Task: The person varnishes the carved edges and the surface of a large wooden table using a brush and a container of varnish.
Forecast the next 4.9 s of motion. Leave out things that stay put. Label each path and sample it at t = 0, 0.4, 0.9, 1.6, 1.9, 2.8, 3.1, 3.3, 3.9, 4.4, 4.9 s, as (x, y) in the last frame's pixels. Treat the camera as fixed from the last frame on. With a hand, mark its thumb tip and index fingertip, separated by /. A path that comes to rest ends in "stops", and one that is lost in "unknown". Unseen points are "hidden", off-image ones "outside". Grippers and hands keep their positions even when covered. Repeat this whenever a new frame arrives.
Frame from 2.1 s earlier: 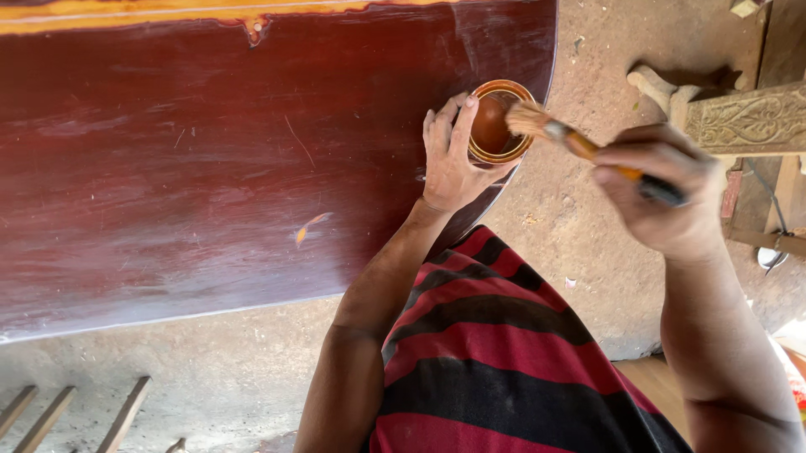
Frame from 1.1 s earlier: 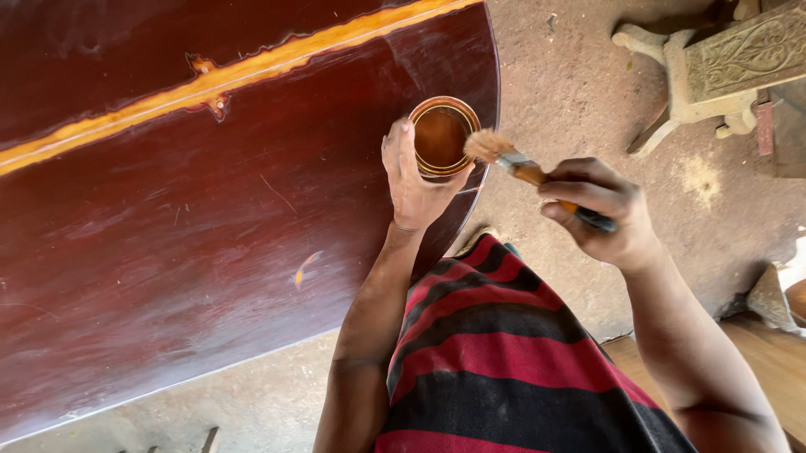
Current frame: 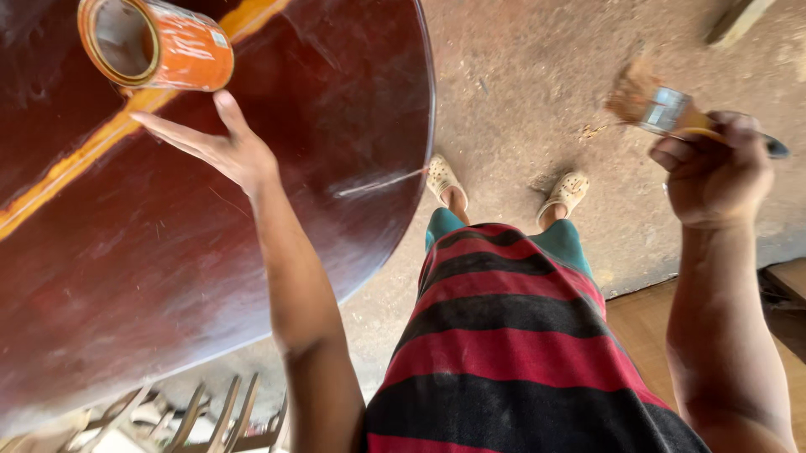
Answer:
paintbrush with orange and black handle: (686, 120) (597, 118) (457, 170) (462, 71) (471, 154) (452, 72) (453, 68) (469, 90) (451, 94) (456, 27) (455, 48)
left hand: (226, 95)/(147, 113) (360, 160)/(311, 144) (357, 157)/(316, 139) (364, 145)/(320, 132) (362, 147)/(318, 135) (365, 143)/(320, 132) (364, 148)/(320, 138) (366, 143)/(320, 131) (367, 148)/(320, 137) (367, 151)/(322, 140) (362, 154)/(318, 143)
right hand: (734, 122)/(716, 130) (621, 114)/(616, 112) (469, 173)/(462, 167) (478, 87)/(471, 86) (479, 152)/(472, 146) (443, 69)/(449, 68) (449, 82)/(463, 88) (471, 98)/(474, 101) (456, 111)/(454, 108) (467, 40)/(465, 43) (472, 28)/(468, 33)

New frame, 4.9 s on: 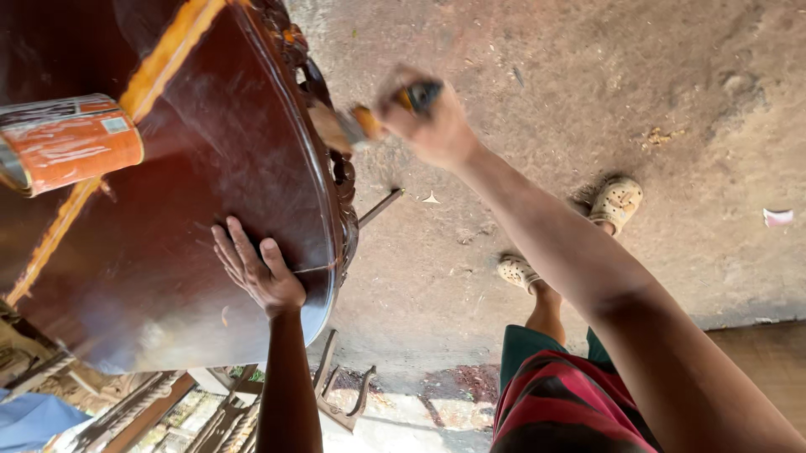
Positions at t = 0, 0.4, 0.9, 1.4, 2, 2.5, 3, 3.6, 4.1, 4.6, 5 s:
paintbrush with orange and black handle: (368, 120) (371, 118) (367, 129) (360, 80) (363, 111) (404, 200) (401, 189) (385, 259) (381, 271) (382, 255) (372, 308)
left hand: (266, 238)/(231, 216) (264, 236)/(231, 213) (265, 232)/(231, 208) (266, 233)/(233, 210) (265, 241)/(231, 217) (267, 234)/(234, 212) (266, 233)/(231, 211) (268, 223)/(231, 201) (269, 217)/(232, 195) (269, 215)/(229, 192) (265, 224)/(226, 202)
right hand: (390, 93)/(387, 98) (383, 100)/(383, 104) (373, 109)/(371, 111) (374, 83)/(373, 88) (383, 92)/(382, 97) (415, 203)/(412, 199) (410, 205)/(406, 204) (398, 266)/(399, 261) (387, 280)/(385, 280) (396, 262)/(393, 267) (385, 292)/(386, 294)

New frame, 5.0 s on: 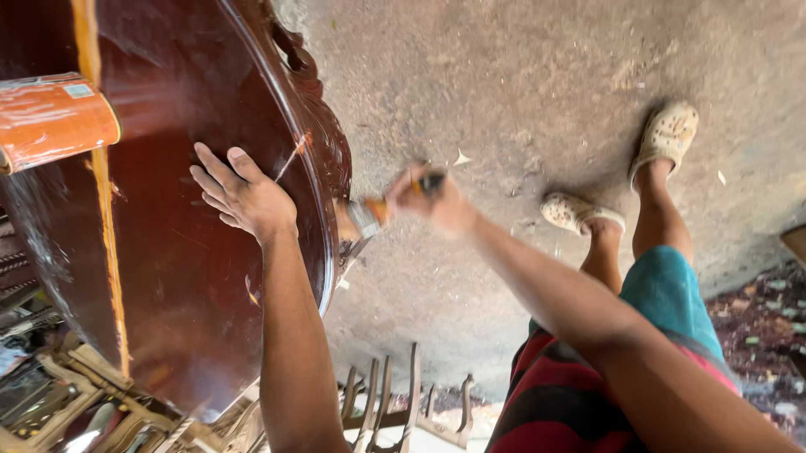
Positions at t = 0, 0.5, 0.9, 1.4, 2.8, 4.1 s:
paintbrush with orange and black handle: (379, 210) (379, 113) (365, 120) (365, 111) (392, 233) (395, 240)
left hand: (233, 146)/(198, 144) (234, 145)/(197, 145) (231, 149)/(195, 150) (231, 144)/(196, 141) (240, 158)/(200, 147) (285, 211)/(244, 183)
right hand: (389, 187)/(390, 188) (384, 99)/(387, 97) (375, 108)/(373, 107) (379, 110)/(375, 110) (410, 233)/(407, 229) (401, 241)/(401, 240)

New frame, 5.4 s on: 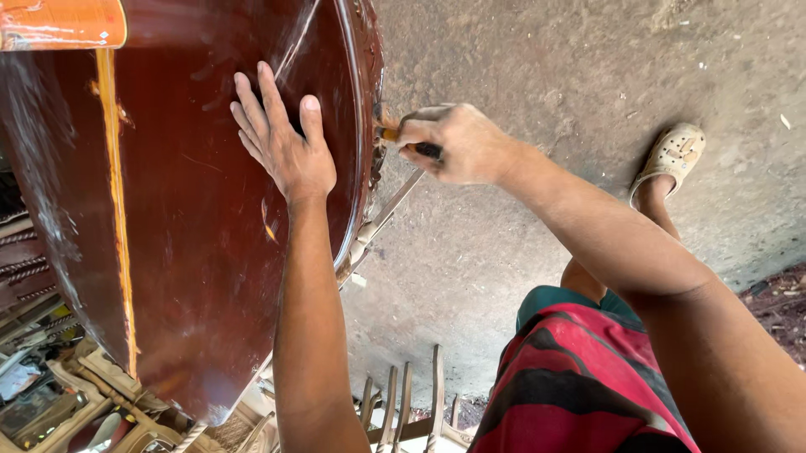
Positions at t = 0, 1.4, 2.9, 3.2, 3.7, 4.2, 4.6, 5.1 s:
paintbrush with orange and black handle: (395, 135) (404, 143) (419, 141) (431, 149) (392, 136) (390, 133) (424, 110) (428, 165)
right hand: (410, 153)/(409, 146) (421, 164)/(424, 164) (438, 144)/(438, 140) (431, 137)/(433, 137) (399, 153)/(386, 140) (396, 149)/(391, 136) (440, 120)/(441, 123) (439, 161)/(436, 161)

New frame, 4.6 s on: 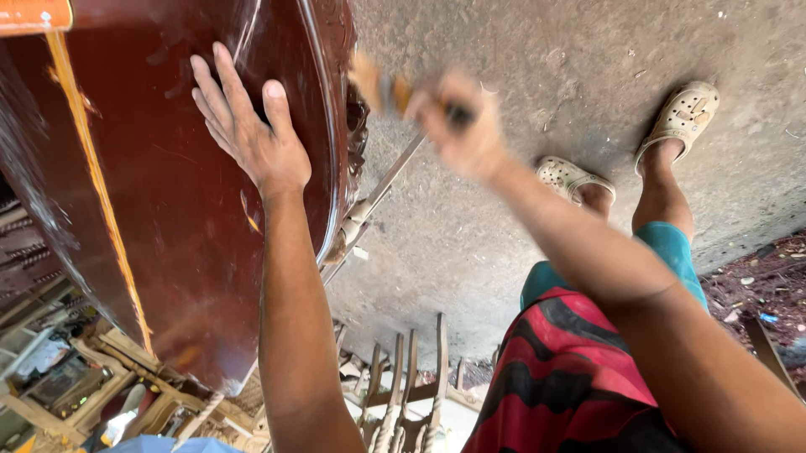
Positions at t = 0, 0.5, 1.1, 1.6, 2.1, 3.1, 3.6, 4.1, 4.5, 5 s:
paintbrush with orange and black handle: (403, 96) (411, 154) (401, 107) (420, 93) (409, 126) outside (382, 61) (384, 198) (385, 209) (372, 187)
left hand: (275, 87)/(220, 51) (273, 91)/(220, 57) (270, 88)/(218, 54) (275, 91)/(221, 58) (271, 85)/(218, 52) (272, 94)/(216, 61) (272, 85)/(216, 53) (271, 105)/(229, 74) (313, 196)/(277, 154) (315, 196)/(276, 150)
right hand: (420, 106)/(422, 109) (422, 149)/(418, 149) (410, 89)/(410, 96) (414, 87)/(419, 93) (432, 131)/(429, 127) outside (403, 69)/(404, 72) (399, 221)/(401, 211) (399, 220)/(400, 213) (392, 216)/(381, 206)

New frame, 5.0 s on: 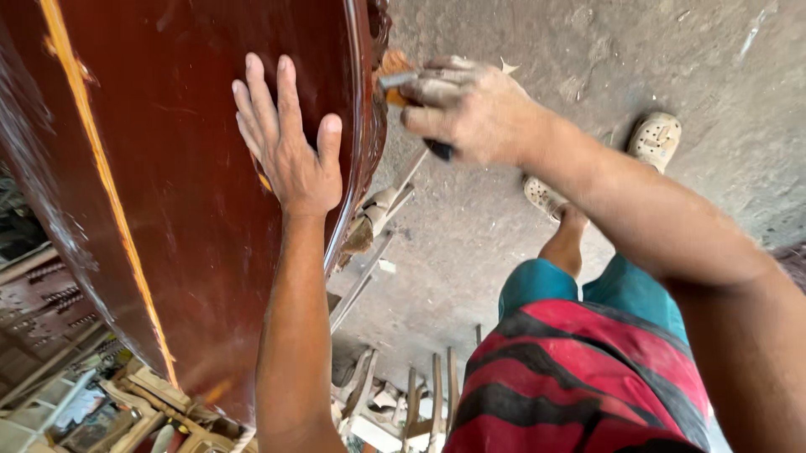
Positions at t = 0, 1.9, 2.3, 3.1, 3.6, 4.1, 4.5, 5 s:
paintbrush with orange and black handle: (405, 94) (429, 164) (395, 249) (367, 257) (384, 241) (362, 261) (356, 258) (363, 267)
left hand: (336, 115)/(283, 63) (337, 102)/(290, 67) (336, 231)/(317, 198) (308, 284)/(280, 252) (302, 287)/(269, 257) (308, 281)/(278, 257) (310, 277)/(281, 255) (310, 274)/(281, 252)
right hand: (434, 135)/(419, 118) (441, 168)/(444, 163) (412, 258)/(408, 249) (371, 263)/(372, 259) (396, 238)/(398, 240) (376, 278)/(371, 275) (371, 271)/(370, 273) (370, 270)/(366, 275)

